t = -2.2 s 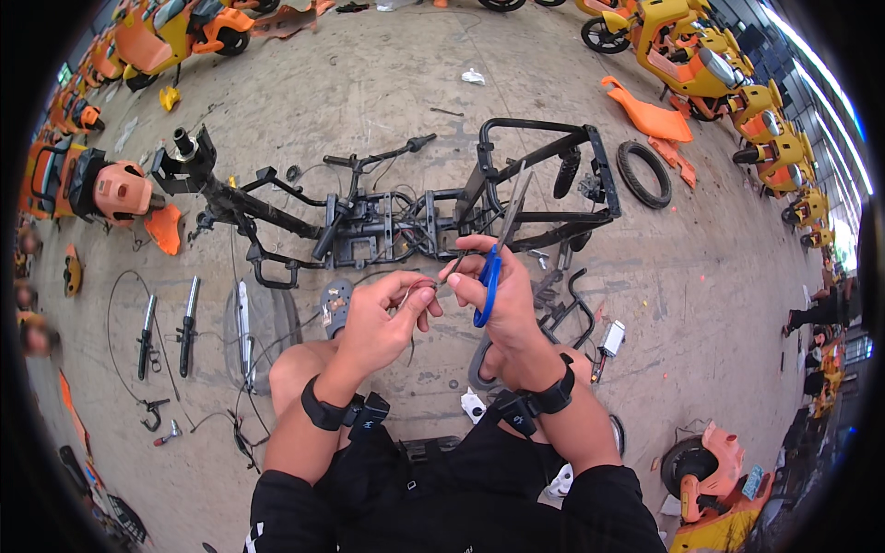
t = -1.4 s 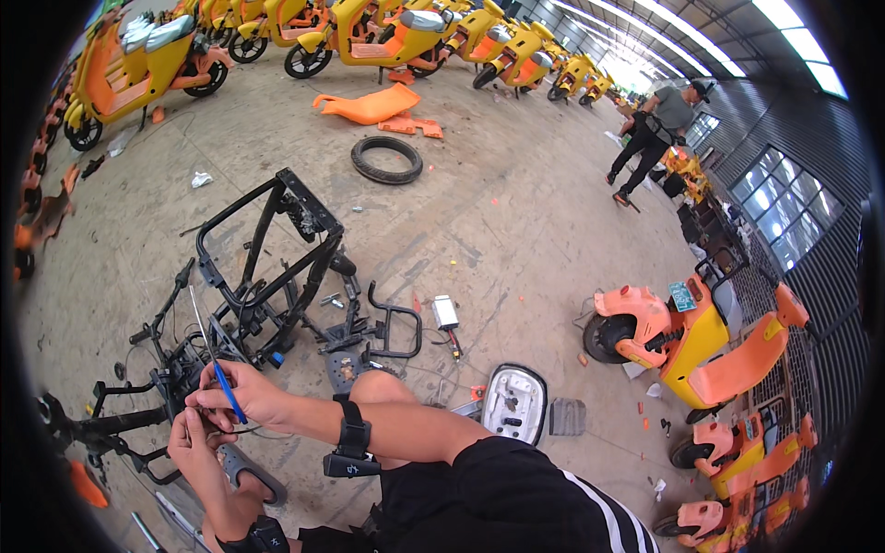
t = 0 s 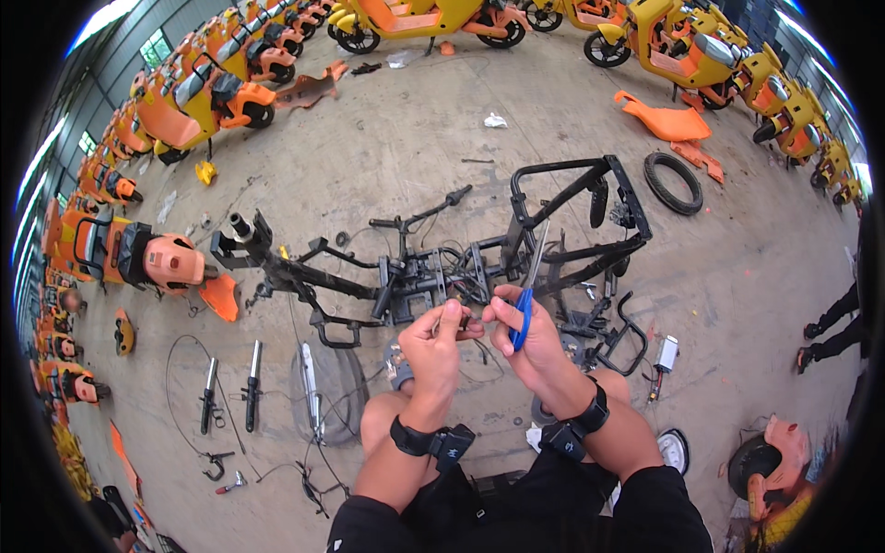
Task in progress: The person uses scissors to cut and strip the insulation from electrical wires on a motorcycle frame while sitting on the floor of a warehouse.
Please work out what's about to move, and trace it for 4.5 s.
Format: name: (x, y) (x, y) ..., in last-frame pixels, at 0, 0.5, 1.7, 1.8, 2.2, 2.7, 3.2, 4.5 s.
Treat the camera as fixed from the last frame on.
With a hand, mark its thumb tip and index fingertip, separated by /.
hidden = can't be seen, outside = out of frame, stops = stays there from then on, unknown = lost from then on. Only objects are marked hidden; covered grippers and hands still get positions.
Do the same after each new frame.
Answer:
blue-handled scissors: (528, 289) (544, 285) (442, 273) (439, 273) (375, 306) (381, 309) (371, 303) (458, 273)
left hand: (452, 301)/(466, 308) (457, 298)/(472, 306) (416, 331)/(427, 341) (404, 326)/(416, 333) (345, 295)/(357, 291) (346, 295)/(355, 299) (342, 298)/(351, 301) (422, 298)/(436, 298)
right hand: (501, 298)/(496, 291) (517, 294)/(516, 286) (433, 294)/(449, 277) (428, 293)/(444, 275) (389, 328)/(397, 300) (391, 336)/(392, 299) (374, 346)/(382, 297) (433, 301)/(451, 260)

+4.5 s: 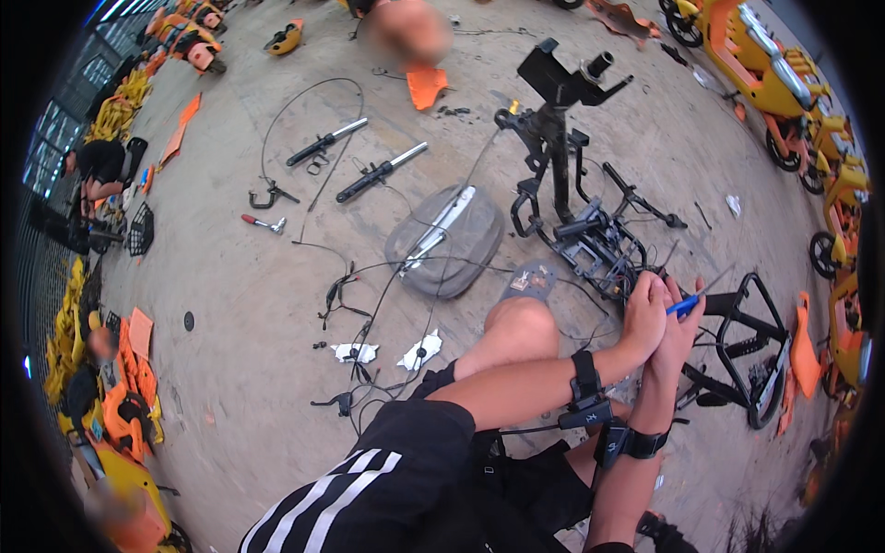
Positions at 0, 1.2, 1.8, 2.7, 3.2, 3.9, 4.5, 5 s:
blue-handled scissors: (696, 297) (632, 267) (656, 293) (732, 327) (724, 345) (711, 366) (669, 324) (655, 315)
short black wire piece: hidden hidden hidden (691, 354) (685, 360) (689, 397) hidden hidden
left hand: (657, 280)/(660, 291) (633, 282)/(647, 302) (632, 277)/(639, 285) (686, 348)/(685, 352) (683, 351)/(666, 364) (691, 383)/(673, 400) (655, 318)/(660, 328) (650, 302)/(668, 329)
right hand: (668, 294)/(694, 281) (613, 317)/(651, 264) (643, 320)/(670, 285) (713, 346)/(720, 320) (699, 362)/(712, 330) (701, 403)/(702, 341) (654, 366)/(683, 329) (655, 354)/(671, 329)

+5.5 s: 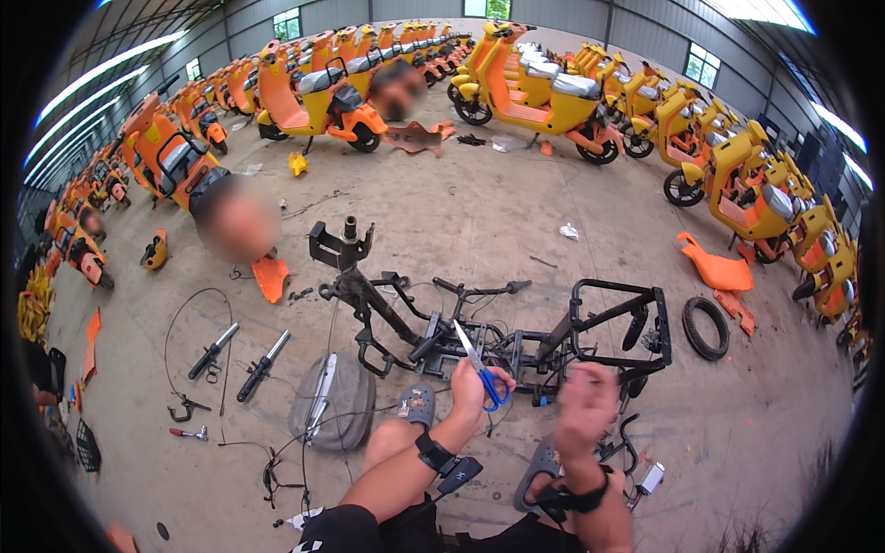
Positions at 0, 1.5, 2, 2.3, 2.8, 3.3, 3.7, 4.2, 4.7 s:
blue-handled scissors: (480, 368) (506, 373) (511, 378) (506, 376) (494, 376) (511, 375) (507, 371) (542, 372) (565, 362)
short black wire piece: hidden hidden hidden hidden hidden hidden hidden (504, 397) (527, 402)
left hand: (474, 356)/(497, 366) (504, 366)/(511, 384) (504, 365)/(511, 382) (501, 366)/(510, 383) (490, 363)/(499, 377) (503, 364)/(509, 379) (501, 363)/(509, 372) (502, 372)/(506, 380) (523, 399)/(525, 400)
right hand: (568, 383)/(583, 369) (676, 518)/(680, 507) unknown

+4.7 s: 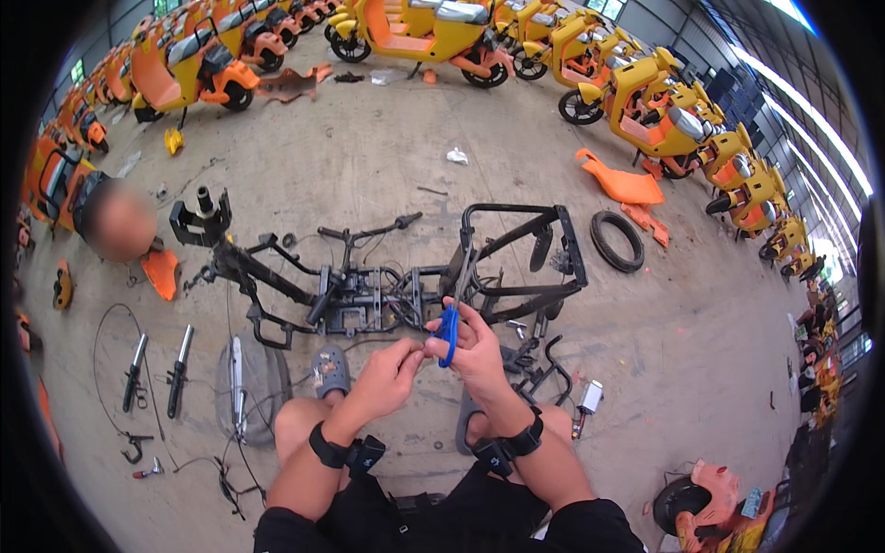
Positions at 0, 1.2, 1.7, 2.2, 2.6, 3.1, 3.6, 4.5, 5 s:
blue-handled scissors: (454, 307) (529, 281) (580, 260) stops
short black wire piece: (425, 355) (431, 337) (424, 342) (442, 349) (447, 350) (446, 355) (431, 352) (427, 355) (427, 359)
left hand: (419, 353)/(423, 353) (427, 341)/(426, 353) (419, 349)/(414, 354) (439, 358)/(433, 359) (442, 361)/(436, 361) (439, 366)/(433, 365) (427, 365)/(422, 364) (423, 367)/(418, 366) (421, 372)/(415, 372)
right hand: (433, 338)/(443, 303) (518, 301)/(520, 283) (583, 277)/(589, 270) (584, 280)/(586, 276) (588, 274)/(589, 272) (535, 526)/(536, 527) (489, 443)/(477, 445) (484, 439)/(474, 439) (487, 450)/(477, 450)

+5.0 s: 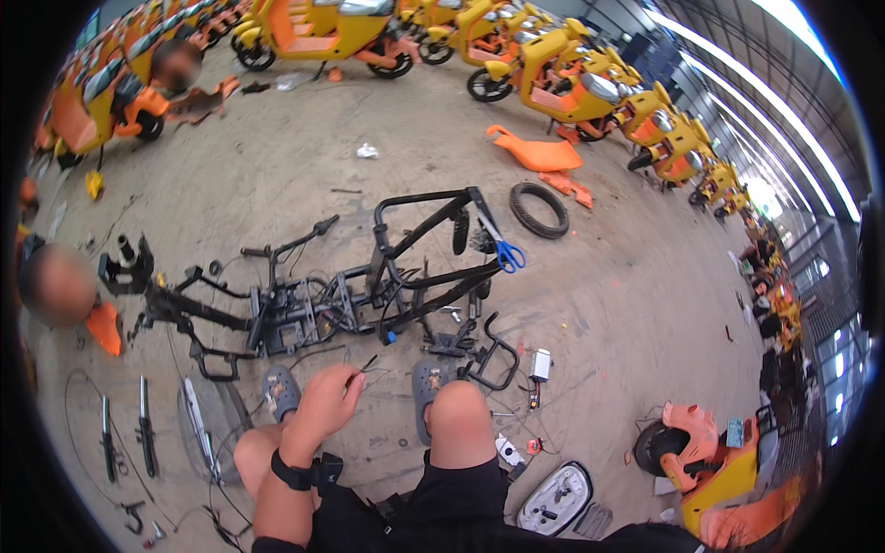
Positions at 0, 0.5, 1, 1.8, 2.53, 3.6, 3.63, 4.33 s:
short black wire piece: (366, 365) (377, 365) (368, 364) (361, 354) (384, 360) (383, 352) (382, 351) (367, 350)
left hand: (364, 379)/(359, 380) (374, 377)/(369, 376) (367, 374)/(365, 376) (355, 361)/(363, 368) (378, 374)/(385, 377) (375, 372)/(373, 366) (374, 371)/(373, 370) (355, 345)/(357, 350)
right hand: (451, 439)/(442, 441) (600, 520)/(594, 530) (518, 532)/(513, 546) (377, 325)/(353, 342) (401, 316)/(383, 337) (398, 307)/(374, 322) (397, 306)/(373, 321) (383, 357)/(376, 352)

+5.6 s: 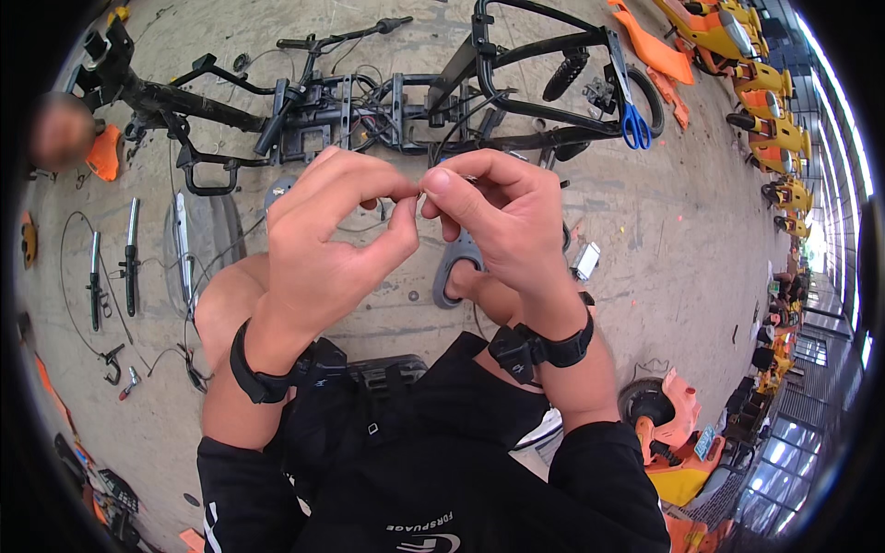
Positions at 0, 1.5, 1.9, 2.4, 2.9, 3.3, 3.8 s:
short black wire piece: (420, 196) (413, 220) (412, 215) (407, 209) (406, 227) (411, 210) (410, 205)
left hand: (399, 204)/(405, 189) (401, 211)/(412, 195) (396, 203)/(405, 193) (400, 198)/(408, 188) (411, 207)/(414, 202) (397, 204)/(400, 207) (386, 197)/(395, 201)
right hand: (433, 179)/(425, 180) (423, 205)/(417, 186) (429, 193)/(426, 182) (434, 196)/(438, 158) (432, 203)/(429, 183) (425, 202)/(420, 188) (425, 198)/(422, 186)

